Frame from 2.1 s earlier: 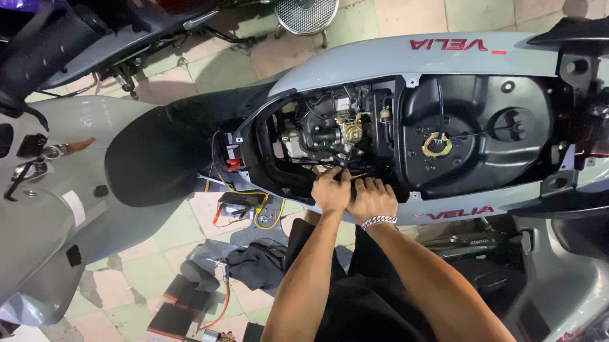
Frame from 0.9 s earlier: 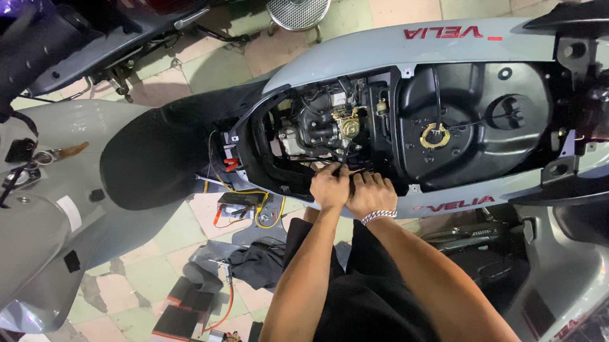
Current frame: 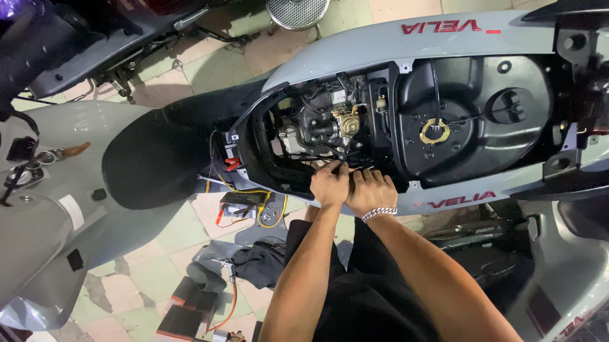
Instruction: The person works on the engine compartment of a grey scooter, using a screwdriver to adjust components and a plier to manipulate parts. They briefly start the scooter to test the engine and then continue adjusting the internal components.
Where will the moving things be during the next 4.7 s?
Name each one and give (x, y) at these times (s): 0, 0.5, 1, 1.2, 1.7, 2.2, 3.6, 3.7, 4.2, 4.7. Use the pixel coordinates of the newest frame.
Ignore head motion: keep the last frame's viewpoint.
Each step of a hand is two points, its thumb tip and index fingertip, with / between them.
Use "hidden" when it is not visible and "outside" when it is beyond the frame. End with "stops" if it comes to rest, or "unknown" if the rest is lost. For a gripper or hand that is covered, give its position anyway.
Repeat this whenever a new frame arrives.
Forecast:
right hand: (351, 184)/(357, 175) (351, 182)/(357, 175) (351, 185)/(357, 177) (361, 163)/(369, 148) (360, 145)/(395, 126) (367, 155)/(401, 131) (382, 128)/(383, 121) (384, 127)/(383, 120) (388, 124)/(391, 134) (387, 116)/(389, 121)

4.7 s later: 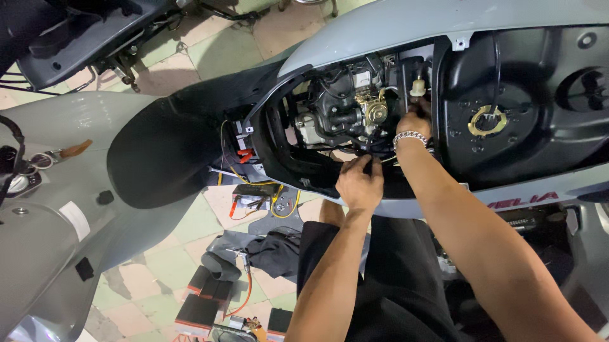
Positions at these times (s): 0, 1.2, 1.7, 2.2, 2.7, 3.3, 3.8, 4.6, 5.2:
thin black rubber hose: (371, 158) (372, 157) (372, 156) (372, 153) (382, 142) (381, 140) (379, 138) (373, 142) (372, 144)
small translucent fuel filter: (418, 87) (408, 91) (410, 86) (406, 82) (428, 74) (431, 67) (427, 72) hidden hidden
left hand: (376, 159)/(371, 157) (376, 158)/(369, 154) (376, 156)/(369, 153) (377, 155)/(371, 150) (388, 138)/(381, 137) (387, 136)/(380, 133) (385, 135)/(379, 134) (377, 137)/(371, 136) (378, 140)/(369, 139)
right hand: (416, 102)/(417, 107) (402, 120)/(408, 105) (403, 110)/(411, 103) (381, 128)/(378, 105) (436, 68)/(420, 80) (436, 54)/(434, 52) (435, 64)/(427, 64) (438, 97)/(418, 103) (439, 107)/(431, 107)

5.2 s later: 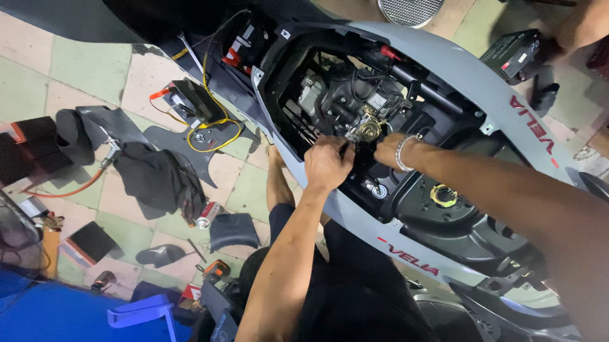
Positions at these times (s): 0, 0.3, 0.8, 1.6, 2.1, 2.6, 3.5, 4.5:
thin black rubber hose: (344, 147) (344, 147) (344, 155) (345, 151) (337, 148) (332, 139) (331, 139) hidden
left hand: (351, 148)/(346, 142) (351, 148)/(347, 141) (350, 151)/(344, 148) (346, 145)/(346, 144) (341, 140)/(339, 145) (335, 135)/(332, 128) (338, 132)/(335, 126) (389, 163)/(389, 148)
right hand: (397, 164)/(392, 160) (373, 168)/(375, 168) (338, 177)/(338, 158) (337, 163)/(341, 153) (330, 164)/(331, 163) (332, 152)/(334, 151) (325, 148)/(330, 146) (330, 136)/(333, 133)

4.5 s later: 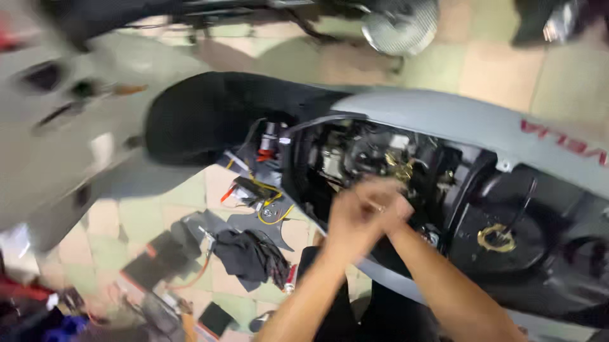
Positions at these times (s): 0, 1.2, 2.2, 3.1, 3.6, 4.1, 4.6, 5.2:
left hand: (395, 215)/(393, 197) outside outside outside outside outside outside outside
right hand: (361, 179)/(364, 174) (117, 86)/(119, 70) (104, 98)/outside (116, 107)/(100, 15) (107, 112)/(93, 15) (106, 121)/(94, 30) (116, 122)/(105, 29) (116, 113)/(94, 19)

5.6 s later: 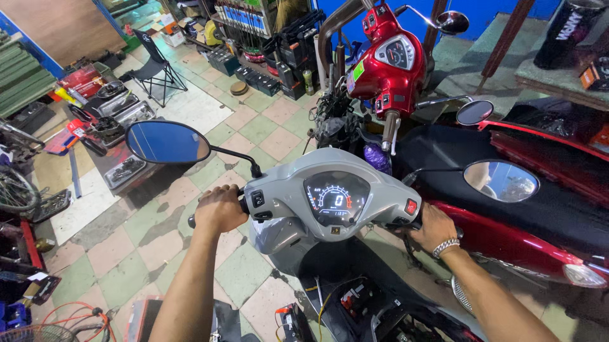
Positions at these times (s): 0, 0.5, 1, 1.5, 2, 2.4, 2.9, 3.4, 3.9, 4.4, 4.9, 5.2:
left hand: (240, 210)/(235, 198) (245, 207)/(245, 185) stops
right hand: (398, 232)/(418, 207) (412, 225)/(418, 218) (412, 222)/(426, 215) (413, 216)/(424, 206) (421, 214)/(429, 205) (414, 220)/(421, 212) (422, 210)/(426, 199) (418, 218)/(425, 207) (411, 219)/(417, 209) (408, 217)/(421, 211) (412, 221)/(420, 213) (411, 222)/(416, 212)

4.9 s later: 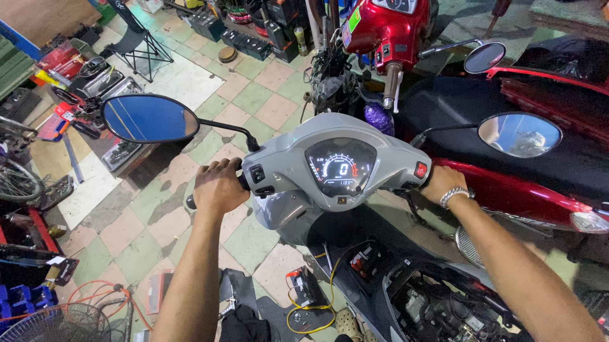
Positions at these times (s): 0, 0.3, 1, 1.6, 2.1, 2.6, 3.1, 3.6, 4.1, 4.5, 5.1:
black throttle grip: (444, 181) (443, 179) (444, 180) (444, 180) (442, 177) (442, 177) (442, 179) (448, 195) stops
left hand: (241, 187)/(239, 165) (243, 187)/(239, 163) (241, 186)/(239, 163) (242, 187)/(239, 162) (241, 186)/(240, 162) (242, 188)/(239, 164) (243, 189)/(239, 165) (245, 185)/(240, 164) outside outside outside/(407, 338)
right hand: (418, 186)/(426, 178) (417, 188)/(421, 176) (419, 184)/(427, 179) (415, 183)/(428, 175) (417, 190)/(417, 173) (420, 191)/(418, 174) (419, 193)/(420, 179) (421, 220)/(451, 195) outside outside outside

